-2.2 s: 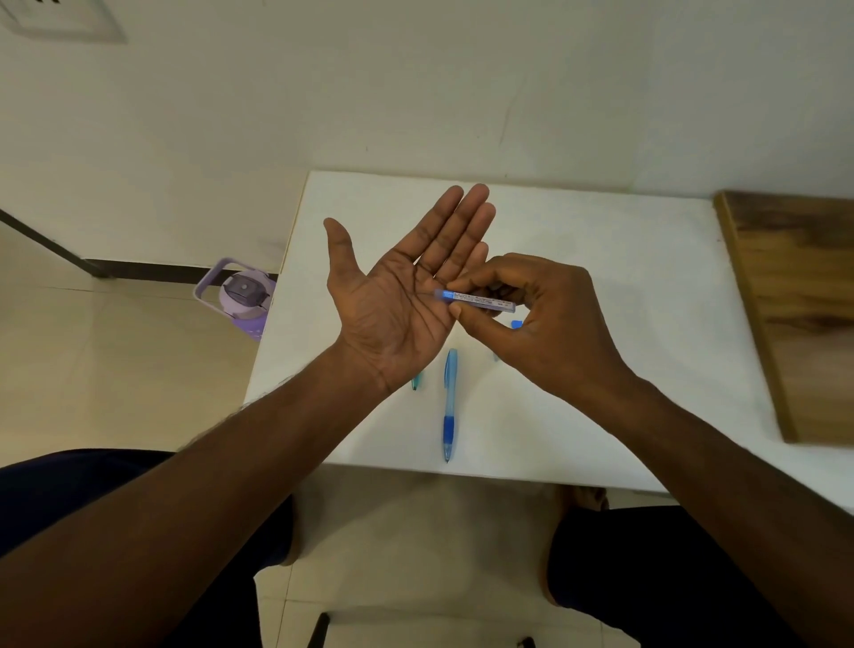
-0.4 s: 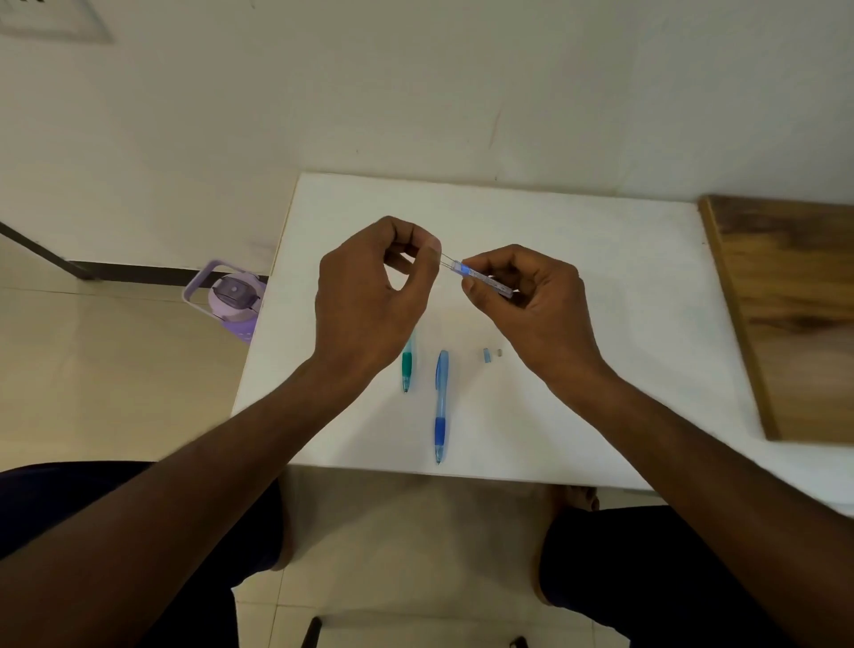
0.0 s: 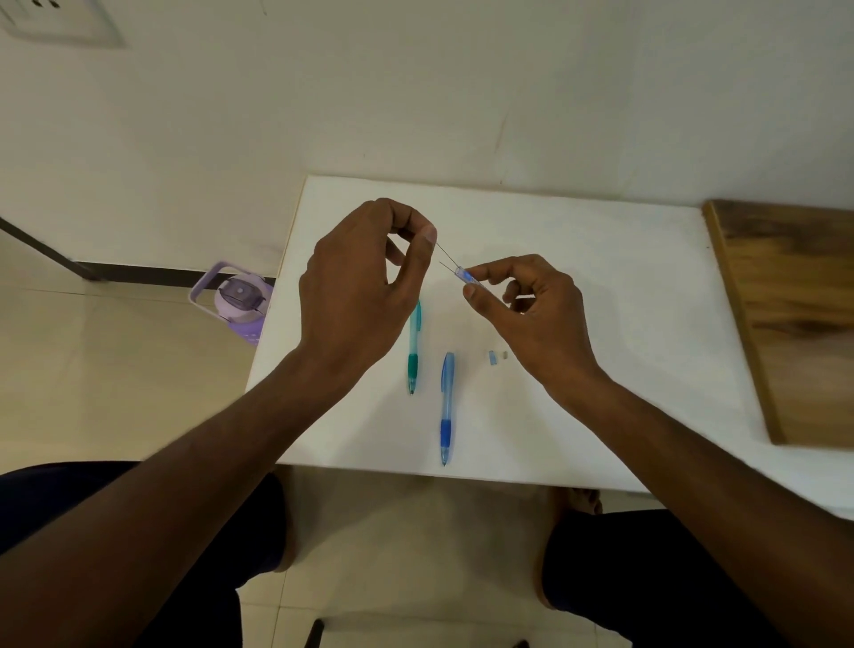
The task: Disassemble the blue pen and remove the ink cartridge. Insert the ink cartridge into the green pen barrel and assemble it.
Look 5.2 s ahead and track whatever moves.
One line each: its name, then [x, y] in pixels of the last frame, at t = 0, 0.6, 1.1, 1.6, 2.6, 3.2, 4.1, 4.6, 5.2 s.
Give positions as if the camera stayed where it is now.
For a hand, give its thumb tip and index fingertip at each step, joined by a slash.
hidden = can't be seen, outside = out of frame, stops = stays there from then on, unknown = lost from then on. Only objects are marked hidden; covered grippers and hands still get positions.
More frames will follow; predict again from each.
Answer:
blue mechanical pencil: [447, 408] [447, 408] [447, 408] [447, 408] [479, 304] [482, 300] [472, 308] [468, 301] [479, 294]
purple lead case: [468, 278] [539, 287] hidden hidden [550, 324] stops
thin pencil lead: [447, 254] [446, 256] [461, 330] [488, 313] [518, 239] [513, 240] hidden hidden hidden
small pencil eraser: [504, 354] [504, 354] [504, 354] [504, 354] [504, 354] [504, 354] [504, 354] [508, 354] [509, 270]
left hand: [425, 224]/[414, 228] [418, 223]/[413, 229] [464, 291]/[452, 294] [472, 290]/[435, 311] [487, 307]/[476, 299] [485, 306]/[473, 297] [481, 289]/[471, 285] [477, 284]/[467, 277] [476, 298]/[471, 294]
right hand: [470, 279]/[477, 268] [530, 273]/[543, 274] [466, 318]/[466, 319] [480, 309]/[487, 308] [510, 246]/[506, 255] [509, 255]/[503, 256] [503, 254]/[496, 244] [509, 347]/[510, 348] [524, 263]/[518, 272]

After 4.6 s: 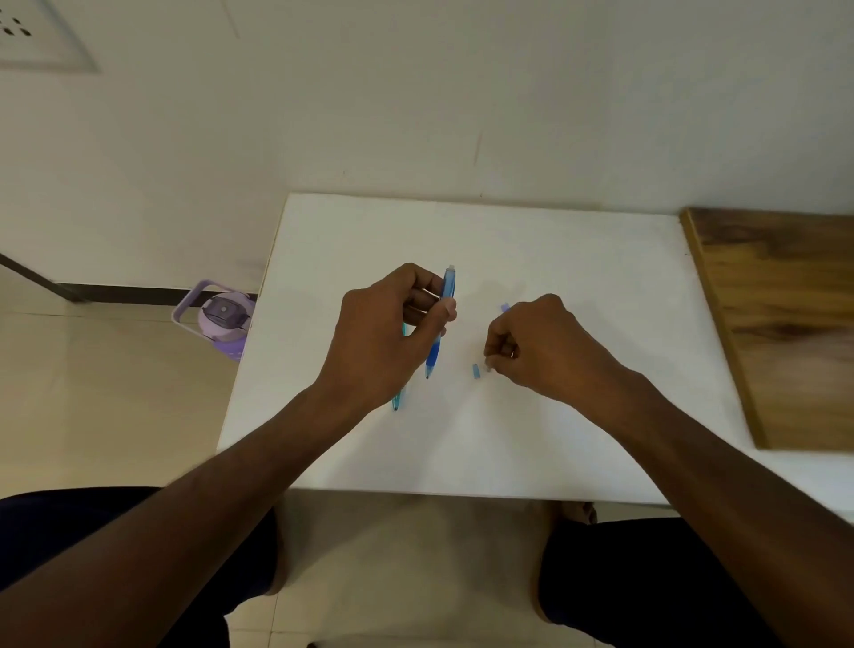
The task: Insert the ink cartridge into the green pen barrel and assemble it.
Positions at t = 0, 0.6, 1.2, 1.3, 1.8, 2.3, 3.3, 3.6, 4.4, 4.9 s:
blue mechanical pencil: [442, 318] [453, 310] [458, 312] [458, 311] [455, 327] [442, 298] [457, 317] [457, 320] [433, 373] [433, 378]
small pencil eraser: [488, 367] [484, 284] [475, 288] [477, 287] [485, 310] [455, 272] hidden hidden hidden hidden
translucent blue pencil cap: [476, 371] [476, 371] [476, 371] [476, 371] [476, 371] [476, 371] [472, 285] [473, 293] hidden hidden
left hand: [453, 299]/[443, 292] [453, 313]/[448, 309] [458, 313]/[456, 308] [460, 314]/[458, 309] [464, 324]/[461, 316] [442, 297]/[439, 293] [459, 317]/[455, 317] [460, 319]/[458, 319] [444, 343]/[424, 334] [442, 348]/[416, 327]
right hand: [490, 360]/[491, 361] [499, 277]/[494, 286] [486, 280]/[482, 290] [488, 282]/[487, 293] [489, 306]/[490, 310] [488, 333]/[492, 333] [483, 283]/[482, 274] [480, 291]/[479, 282] [493, 338]/[487, 325] [533, 294]/[526, 294]

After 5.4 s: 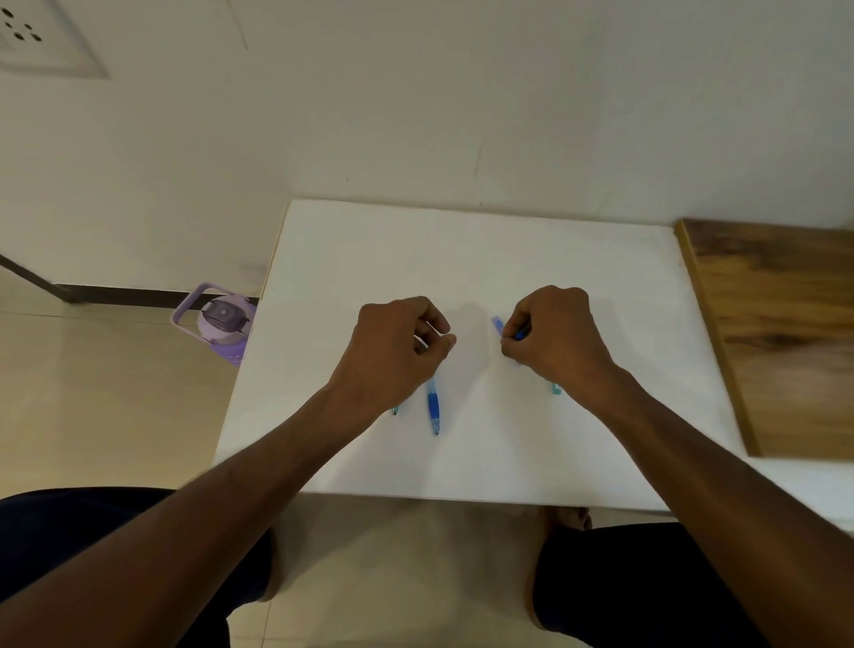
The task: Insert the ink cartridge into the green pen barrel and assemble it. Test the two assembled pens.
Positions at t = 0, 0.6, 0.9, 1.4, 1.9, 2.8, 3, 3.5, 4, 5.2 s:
green mechanical pencil: [395, 410] [395, 410] [395, 410] [395, 410] [395, 410] [410, 361] [419, 367] [435, 334] [521, 300] [515, 308]
purple lead case: [504, 334] [445, 322] [444, 310] [458, 313] [466, 308] [530, 382] stops
blue lead case cap: [519, 334] [479, 296] [480, 288] [469, 292] [469, 297] [519, 326] [528, 331] hidden hidden hidden
left hand: [452, 334]/[440, 332] [439, 298]/[445, 299] [445, 300]/[457, 293] [460, 315]/[462, 304] [466, 309]/[441, 277] [414, 374]/[382, 378] [428, 373]/[399, 385] [434, 346]/[417, 356] [386, 346]/[381, 314] [394, 350]/[387, 296]
right hand: [506, 337]/[515, 349] [476, 303]/[471, 286] [483, 289]/[473, 277] [474, 297]/[476, 286] [476, 304]/[473, 288] [475, 339]/[489, 335] [424, 369]/[449, 354] [456, 301]/[465, 304] [540, 233]/[517, 271] [489, 235]/[457, 279]

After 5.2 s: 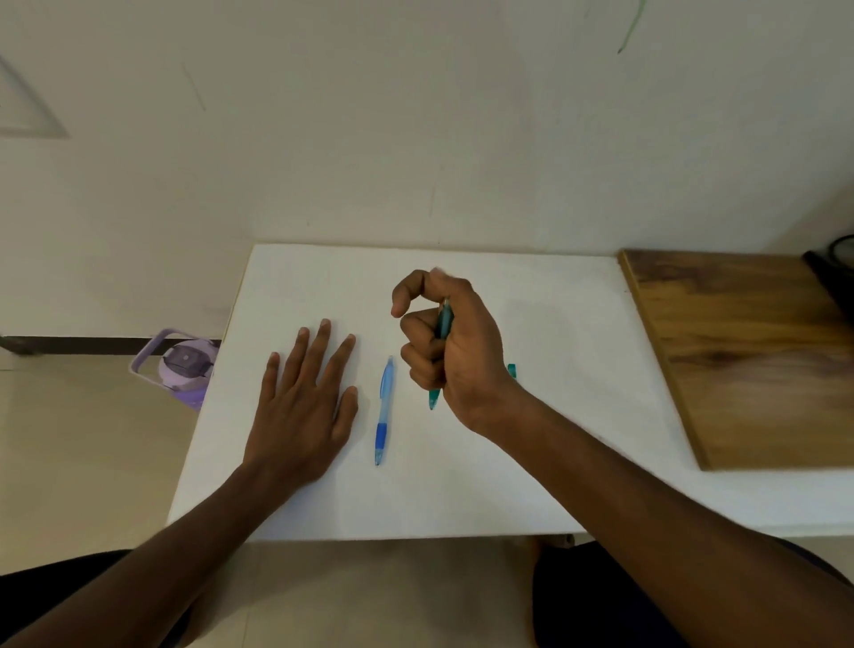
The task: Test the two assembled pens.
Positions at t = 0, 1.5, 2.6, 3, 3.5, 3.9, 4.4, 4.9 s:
green mechanical pencil: [440, 347] [439, 347] [419, 352] [435, 336] [443, 341] [443, 338] [446, 338] [443, 329]
right hand: [430, 276]/[401, 319] [435, 267]/[406, 300] [418, 193]/[410, 252] [436, 162]/[387, 217] [442, 166]/[386, 222] [457, 175]/[387, 218] [467, 178]/[392, 217] [455, 214]/[405, 234]

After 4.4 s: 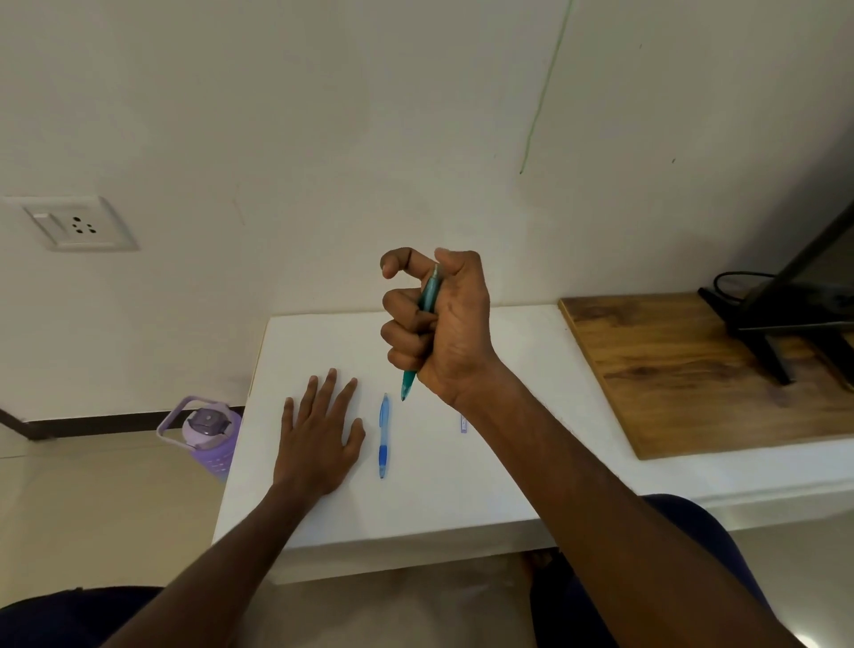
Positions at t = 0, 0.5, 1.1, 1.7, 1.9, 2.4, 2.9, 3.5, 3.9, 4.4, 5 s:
green mechanical pencil: [420, 331] [418, 334] [408, 346] [411, 345] [412, 347] [419, 343] [435, 334] [439, 336] [418, 356] [401, 361] [423, 400]
left hand: [360, 419]/[349, 379] [361, 418]/[349, 378] [361, 417]/[349, 378] [361, 417]/[349, 378] [361, 418]/[349, 378] [361, 409]/[349, 380] [348, 387]/[416, 392] [358, 385]/[424, 386] [413, 379]/[422, 396] [404, 378]/[406, 396] [395, 442]/[361, 447]
right hand: [426, 261]/[389, 283] [423, 281]/[395, 293] [416, 305]/[397, 319] [421, 304]/[401, 318] [423, 303]/[406, 318] [433, 295]/[416, 312] [457, 296]/[439, 302] [463, 299]/[444, 304] [423, 316]/[418, 330] [395, 361]/[402, 369] [408, 409]/[437, 397]

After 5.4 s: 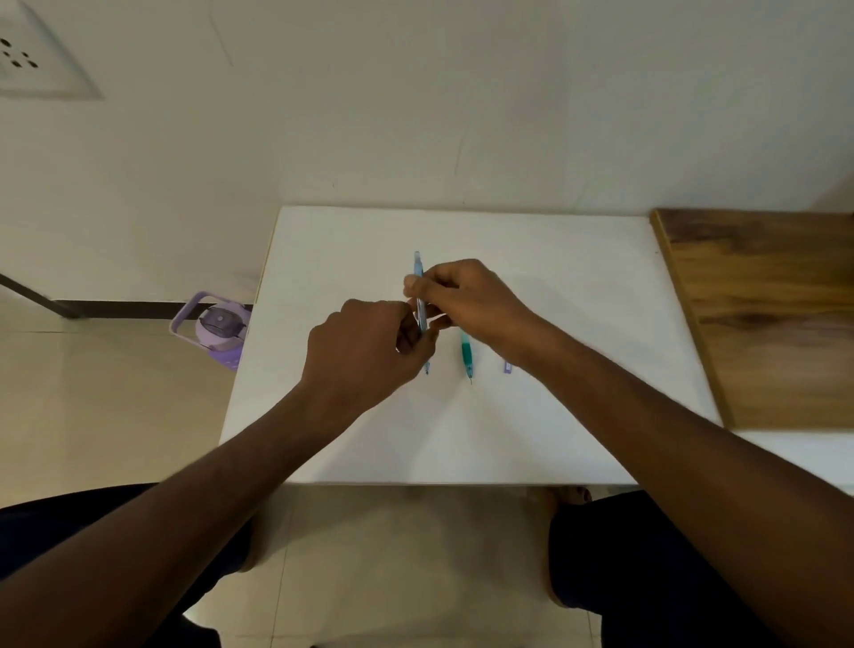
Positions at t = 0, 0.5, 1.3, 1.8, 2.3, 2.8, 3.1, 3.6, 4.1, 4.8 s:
blue mechanical pencil: [422, 311] [468, 243] [465, 265] [462, 268] [454, 273] stops
left hand: [431, 324]/[406, 337] [420, 375]/[399, 313] stops
right hand: [410, 277]/[410, 302] [494, 172]/[475, 242] [465, 205]/[479, 259] [463, 204]/[477, 265] [453, 204]/[469, 270] stops

